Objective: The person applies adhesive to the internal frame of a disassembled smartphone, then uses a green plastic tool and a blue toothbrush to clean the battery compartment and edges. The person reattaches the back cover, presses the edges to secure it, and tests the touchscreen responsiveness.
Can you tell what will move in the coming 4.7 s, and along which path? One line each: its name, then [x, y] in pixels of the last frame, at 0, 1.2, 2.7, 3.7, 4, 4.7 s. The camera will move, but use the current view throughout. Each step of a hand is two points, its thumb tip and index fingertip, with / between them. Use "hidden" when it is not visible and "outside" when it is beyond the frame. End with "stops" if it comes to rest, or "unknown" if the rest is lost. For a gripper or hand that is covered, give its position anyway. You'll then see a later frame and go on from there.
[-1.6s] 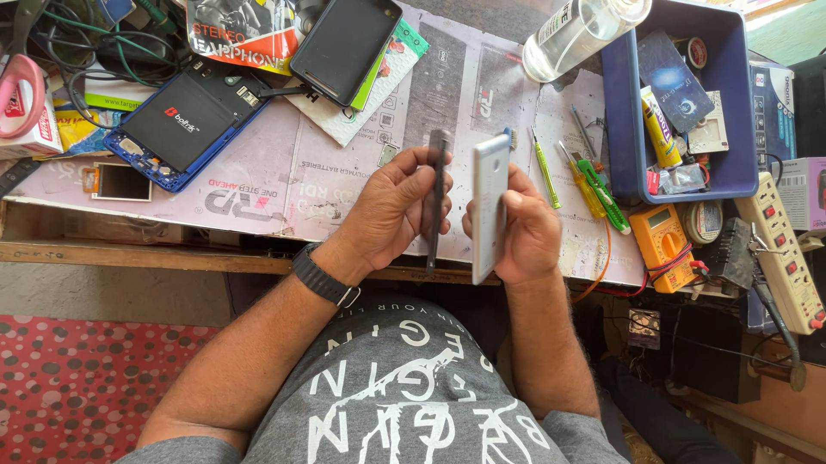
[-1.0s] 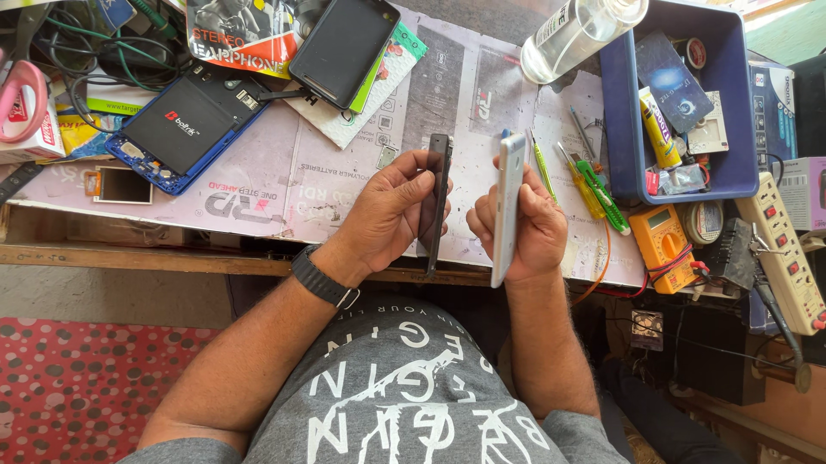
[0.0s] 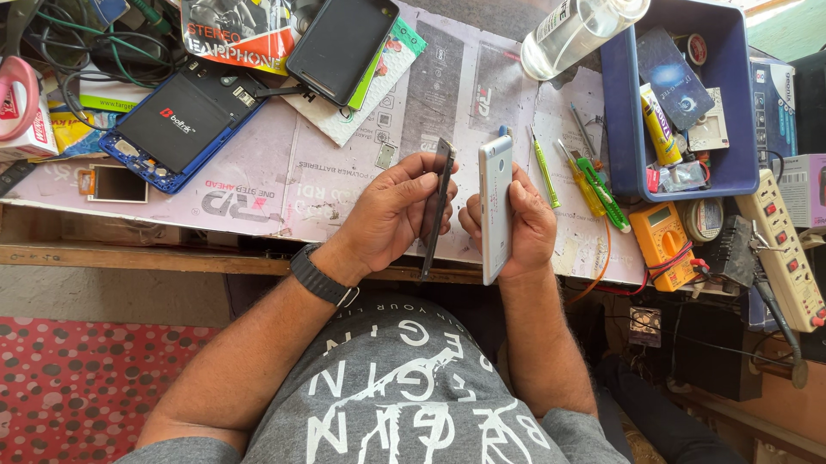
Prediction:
black smartphone body: [436, 206] [415, 205] [410, 204] [401, 197] [400, 209] [388, 209]
silver phone back cover: [496, 209] [488, 211] [490, 210] [494, 203] [485, 221] [456, 201]
left hand: [428, 175]/[451, 168] [404, 151]/[451, 171] [385, 143]/[447, 172] [384, 137]/[439, 162] [387, 144]/[444, 171] [373, 148]/[426, 158]
right hand: [524, 184]/[494, 171] [515, 184]/[487, 178] [515, 184]/[487, 175] [531, 182]/[469, 164] [517, 199]/[473, 177] [470, 190]/[468, 142]

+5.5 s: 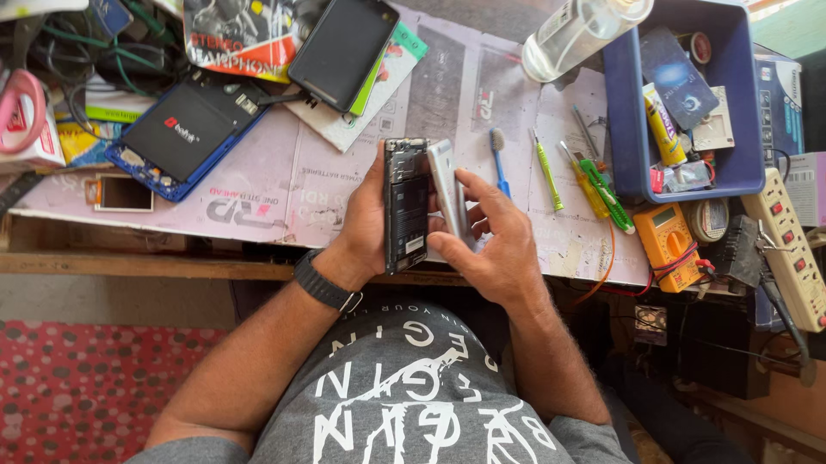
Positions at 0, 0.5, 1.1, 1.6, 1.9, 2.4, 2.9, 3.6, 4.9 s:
black smartphone body: [407, 205] [415, 205] [419, 199] [423, 201] [423, 199] [421, 186] [452, 184] [423, 204] [409, 189]
silver phone back cover: [448, 200] [459, 199] [432, 192] [434, 191] [431, 189] [425, 183] hidden hidden hidden
left hand: [373, 147]/[442, 165] [377, 151]/[432, 172] [392, 153]/[453, 163] [400, 158]/[451, 163] [397, 157]/[450, 160] [398, 161]/[434, 149] [429, 183]/[441, 163] [390, 154]/[446, 127] [415, 167]/[423, 121]
right hand: [433, 240]/[460, 173] [438, 243]/[475, 178] [414, 239]/[449, 174] [416, 237]/[446, 174] [416, 241]/[444, 176] [414, 236]/[431, 178] [437, 210]/[442, 183] [445, 218]/[421, 192] [393, 272]/[438, 190]

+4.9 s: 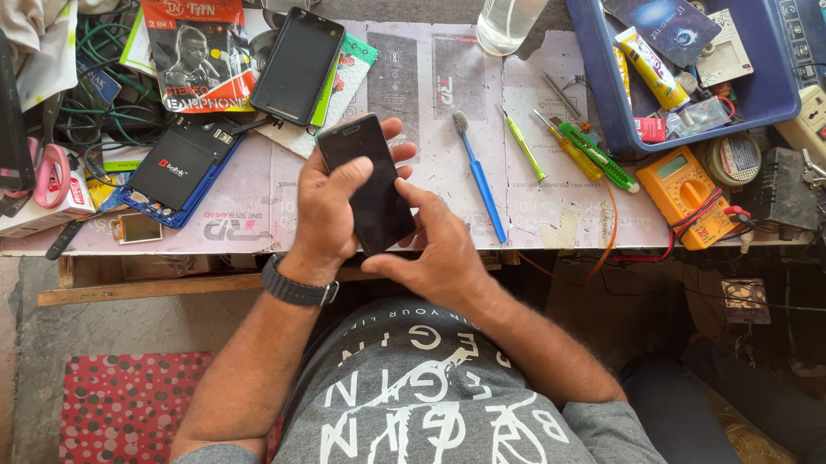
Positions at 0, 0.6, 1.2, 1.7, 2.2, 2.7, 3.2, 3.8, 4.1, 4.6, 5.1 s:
black smartphone body: [366, 184] [371, 191] [427, 178] [407, 195] [408, 195] [414, 196] [425, 192] [423, 190] [408, 172] [370, 183] [365, 178]
silver phone back cover: hidden hidden hidden [407, 190] [407, 190] [414, 193] [427, 185] hidden hidden hidden hidden
left hand: [364, 162]/[368, 117] [347, 170]/[362, 149] [425, 199]/[419, 176] [375, 209]/[373, 179] [382, 206]/[378, 187] [385, 206]/[382, 191] [413, 205]/[407, 188] [413, 200]/[410, 194] [396, 176]/[399, 159] [372, 184]/[370, 164] [320, 159]/[358, 145]
right hand: [369, 266]/[400, 180] [393, 241]/[401, 211] [423, 197]/[437, 166] [434, 202]/[440, 173] [443, 204]/[443, 183] [442, 204]/[441, 187] [445, 200]/[448, 173] [439, 194]/[446, 178] [422, 186]/[431, 155] [397, 200]/[405, 191] [401, 205]/[402, 193]

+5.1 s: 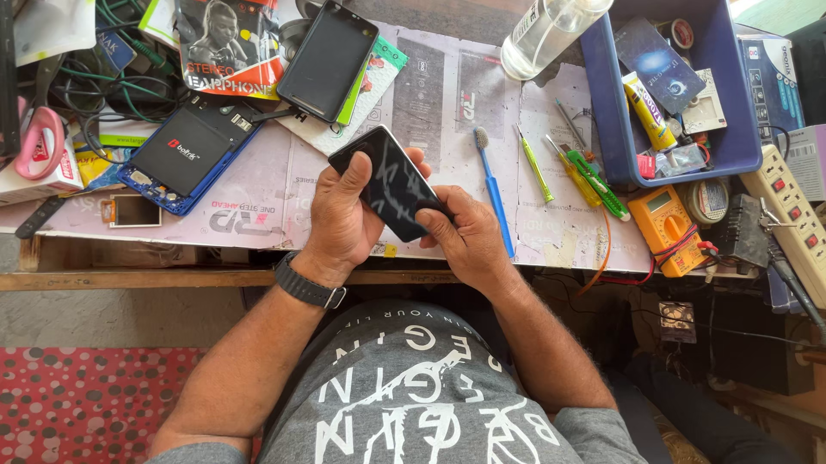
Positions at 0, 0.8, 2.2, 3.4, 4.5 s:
black smartphone body: [390, 184] [391, 199] [390, 211] [389, 193] [365, 183]
left hand: [356, 161]/[391, 151] [307, 171]/[402, 165] [324, 178]/[385, 184] [369, 175]/[414, 144] [302, 140]/[374, 103]
right hand: [419, 214]/[418, 203] [418, 226]/[416, 214] [411, 240]/[411, 227] [415, 225]/[419, 200] [364, 260]/[404, 180]

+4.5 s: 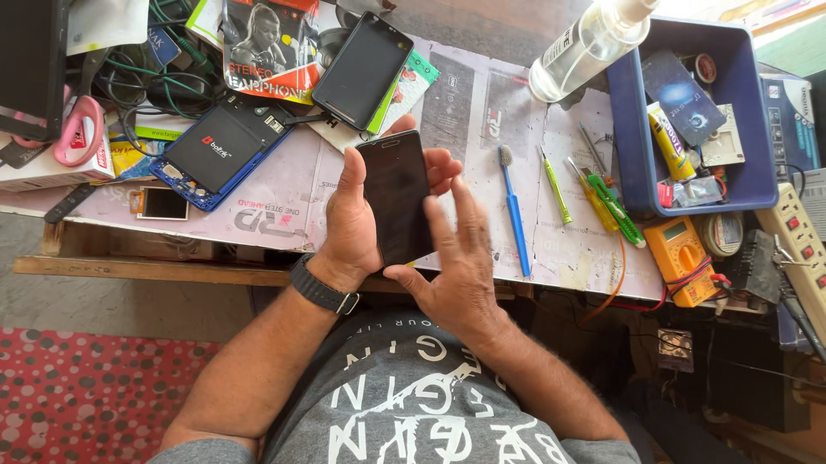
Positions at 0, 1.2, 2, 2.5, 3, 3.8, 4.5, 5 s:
black smartphone body: [398, 197] [399, 193] [446, 210] [461, 205] [478, 203] [491, 200] [488, 195] [506, 188]
black phone case: [363, 71] [363, 71] [363, 71] [363, 71] [389, 88] [407, 165] [414, 192] [443, 186]
left hand: [343, 150]/[413, 119] [376, 145]/[401, 111] [439, 167]/[441, 161] [433, 143]/[422, 154] [377, 128]/[369, 127] [383, 196]/[379, 197] [392, 181]/[384, 178] [424, 186]/[433, 169]
right hand: [385, 271]/[435, 198] [427, 243]/[424, 219] [439, 230]/[454, 200] [475, 217]/[471, 194] [492, 211]/[486, 189] [503, 212]/[499, 195] [493, 213]/[515, 167] [513, 207]/[551, 158]

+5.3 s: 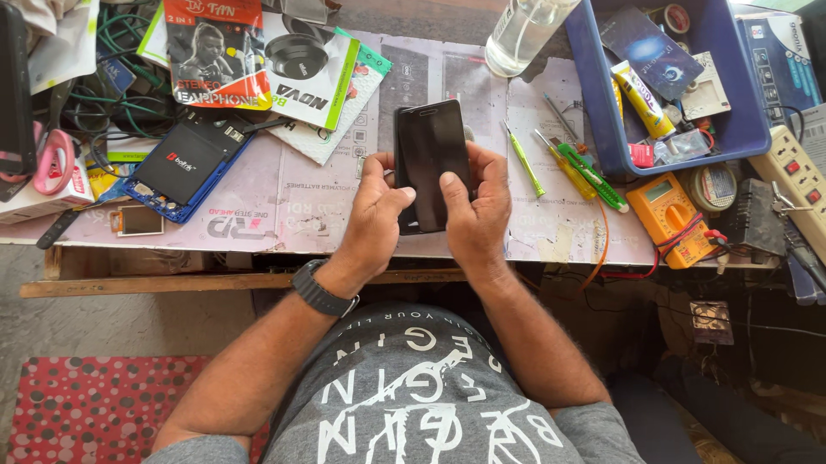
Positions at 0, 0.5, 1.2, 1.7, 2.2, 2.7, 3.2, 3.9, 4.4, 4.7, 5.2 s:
black smartphone body: [435, 165] [417, 169] [417, 179] [426, 188] [426, 189] [403, 175] [398, 173] [402, 174] [411, 182] [409, 183] [403, 180]
black phone case: [409, 174] [415, 171] [417, 180] [425, 188] [425, 189] [403, 175] [397, 173] [402, 174] [410, 182] [409, 184] [403, 180]
left hand: [408, 190]/[408, 161] [399, 174]/[408, 155] [405, 181]/[412, 158] [437, 216]/[426, 169] [438, 215]/[426, 170] [419, 199]/[401, 157] [414, 193]/[395, 161] [415, 193]/[399, 162] [422, 197]/[407, 159] [424, 200]/[410, 168] [410, 191]/[395, 158]
right hand: [448, 175]/[462, 148] [435, 177]/[442, 151] [437, 177]/[425, 154] [447, 166]/[434, 152] [449, 166]/[437, 154] [426, 186]/[424, 169] [425, 190]/[424, 171] [426, 191]/[427, 173] [430, 196]/[431, 179] [431, 198]/[429, 181] [427, 194]/[430, 173]

